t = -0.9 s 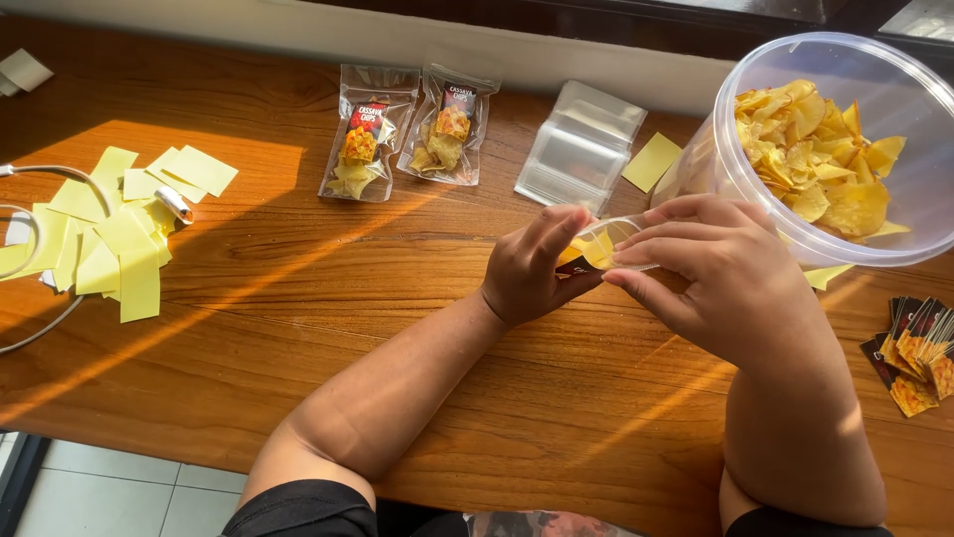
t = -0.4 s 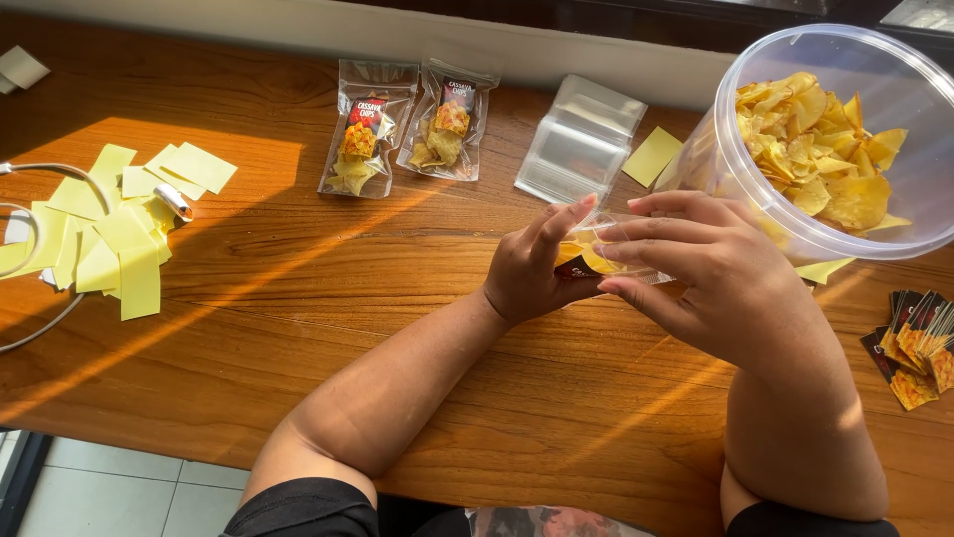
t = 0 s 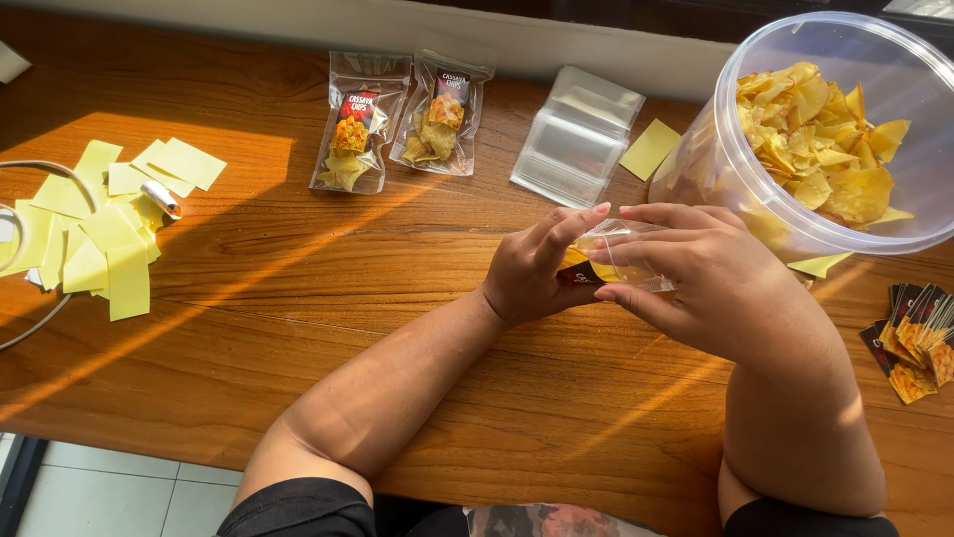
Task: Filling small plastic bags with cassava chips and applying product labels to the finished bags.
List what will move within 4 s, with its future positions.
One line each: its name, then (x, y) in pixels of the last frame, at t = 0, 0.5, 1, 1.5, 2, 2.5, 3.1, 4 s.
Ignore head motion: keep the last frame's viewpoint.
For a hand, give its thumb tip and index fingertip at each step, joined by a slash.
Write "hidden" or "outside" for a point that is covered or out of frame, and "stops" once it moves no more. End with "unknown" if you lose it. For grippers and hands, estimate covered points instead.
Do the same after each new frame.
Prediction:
clear zip bag of cassava chips with label: (596, 260) (568, 225) (561, 226) (561, 223) (544, 236) (541, 242) (541, 248) (543, 258)
left hand: (616, 293)/(597, 213) (580, 239)/(536, 181) (542, 186)/(547, 173) (542, 178)/(542, 189) (530, 173)/(531, 181) (531, 180)/(525, 188) (539, 184)/(537, 183) (536, 189)/(530, 196)
right hand: (605, 293)/(593, 256) (602, 221)/(628, 172) (604, 194)/(622, 188) (599, 185)/(618, 182) (573, 180)/(581, 181) (560, 182)/(568, 186) (557, 188)/(565, 190) (553, 195)/(558, 196)

